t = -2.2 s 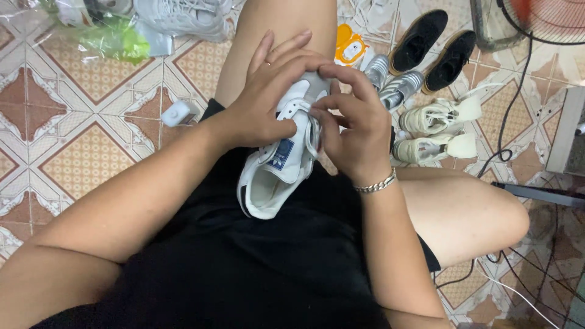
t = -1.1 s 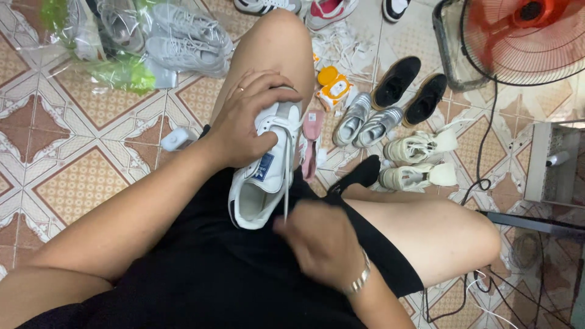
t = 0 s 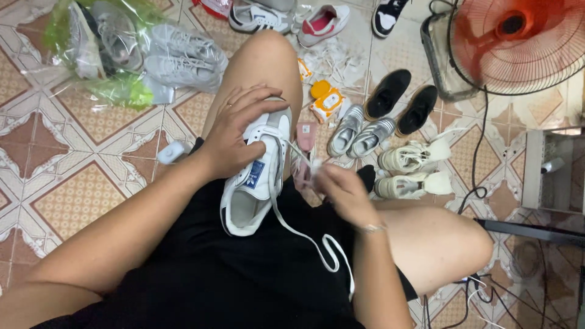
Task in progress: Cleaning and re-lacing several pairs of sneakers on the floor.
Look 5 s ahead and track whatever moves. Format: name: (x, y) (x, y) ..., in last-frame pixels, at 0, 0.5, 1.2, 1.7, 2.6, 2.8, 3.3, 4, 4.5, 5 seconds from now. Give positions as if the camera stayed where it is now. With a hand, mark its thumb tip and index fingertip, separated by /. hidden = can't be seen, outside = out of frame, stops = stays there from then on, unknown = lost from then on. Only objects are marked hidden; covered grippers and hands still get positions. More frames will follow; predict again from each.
white sneaker with black stripes and grey toe: (257, 170) (265, 173) (267, 176) (277, 162) stops
flat white shoelace: (302, 157) (407, 218) (349, 198) (297, 185) (329, 162) (333, 169) (330, 160) (328, 158) (316, 148) (285, 134)
left hand: (261, 145)/(284, 109) (267, 145)/(289, 111) (275, 148)/(284, 124) (278, 180)/(302, 176) (241, 119)/(243, 122) (246, 126)/(249, 128) (251, 134)/(254, 124) (248, 129)/(250, 121) (232, 111)/(239, 110) (173, 81)/(184, 80)
right hand: (317, 175)/(312, 184) (561, 284)/(547, 269) (394, 201)/(412, 196) (310, 184)/(326, 163) (413, 197)/(426, 184) (416, 205)/(425, 195) (405, 199)/(413, 195) (409, 202)/(418, 195) (396, 192)/(405, 186) (378, 185)/(390, 178)

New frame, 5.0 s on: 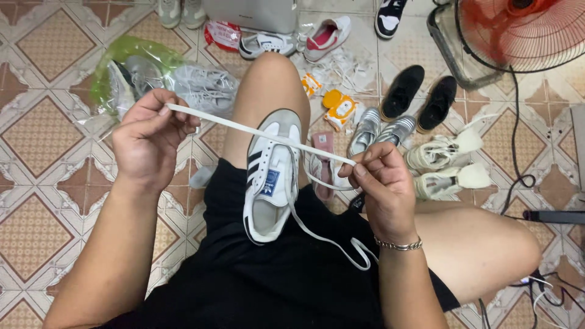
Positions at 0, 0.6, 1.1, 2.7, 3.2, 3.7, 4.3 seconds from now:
white sneaker with black stripes and grey toe: (271, 177) (271, 177) (271, 177) hidden hidden hidden (230, 204)
flat white shoelace: (263, 134) (219, 136) (208, 139) hidden hidden hidden (252, 163)
loose bunch of white laces: (344, 73) (344, 73) (344, 73) (344, 73) (319, 36) outside (415, 10)
left hand: (164, 107)/(174, 105) (56, 102)/(69, 102) (30, 102)/(42, 104) unknown
right hand: (359, 167)/(369, 159) (351, 173)/(369, 164) (358, 175)/(378, 168) (329, 132)/(333, 134) (313, 109)/(321, 107) (358, 68)/(356, 60) (431, 61)/(411, 40)

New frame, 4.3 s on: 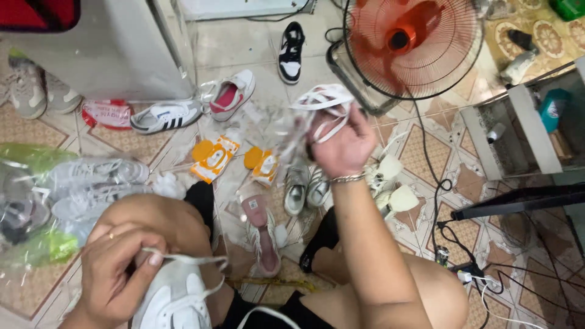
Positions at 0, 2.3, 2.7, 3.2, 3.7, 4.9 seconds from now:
white sneaker with black stripes and grey toe: (175, 300) hidden (171, 313) stops
flat white shoelace: (187, 260) (158, 254) (187, 184) (224, 143) (242, 125) (249, 130)
loose bunch of white laces: (324, 102) (196, 163) (234, 202) hidden hidden hidden
white sneaker with pink lining: (231, 95) (215, 107) (219, 130) stops
left hand: (160, 254)/(162, 249) (45, 211)/(45, 213) (181, 153)/(183, 161) (225, 140)/(227, 120) (239, 135)/(254, 100) (256, 151)/(255, 96)
right hand: (358, 103)/(335, 84) (206, 237)/(206, 235) (257, 301)/(250, 300) (279, 193)/(276, 187) (267, 159)/(265, 156) (278, 155)/(274, 152)

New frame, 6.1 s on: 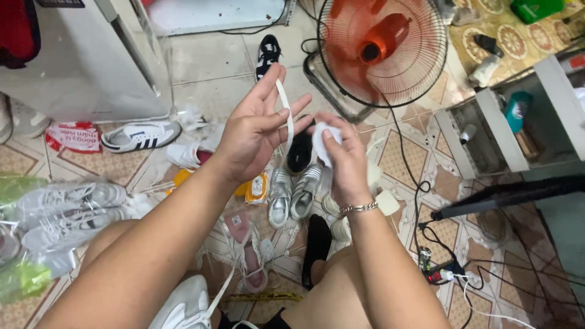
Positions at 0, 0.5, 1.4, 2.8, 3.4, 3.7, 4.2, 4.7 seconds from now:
flat white shoelace: (288, 119) (269, 132) (281, 145) (276, 153) (315, 140) (334, 134) (336, 172) (291, 147)
white wet wipe: (326, 144) (280, 170) (316, 135) (310, 142) (329, 167) (344, 154) (370, 153) (296, 180)
left hand: (282, 112)/(278, 68) (270, 115)/(267, 73) (287, 168)/(296, 100) (294, 154)/(268, 125) (304, 169)/(293, 151) (318, 175)/(312, 171) (301, 186)/(294, 179) (292, 129)/(294, 146)
right hand: (324, 133)/(320, 116) (262, 164)/(263, 162) (318, 138)/(333, 115) (328, 129)/(338, 115) (349, 120)/(345, 126) (369, 111)/(363, 119) (411, 101)/(397, 117) (302, 127)/(295, 126)

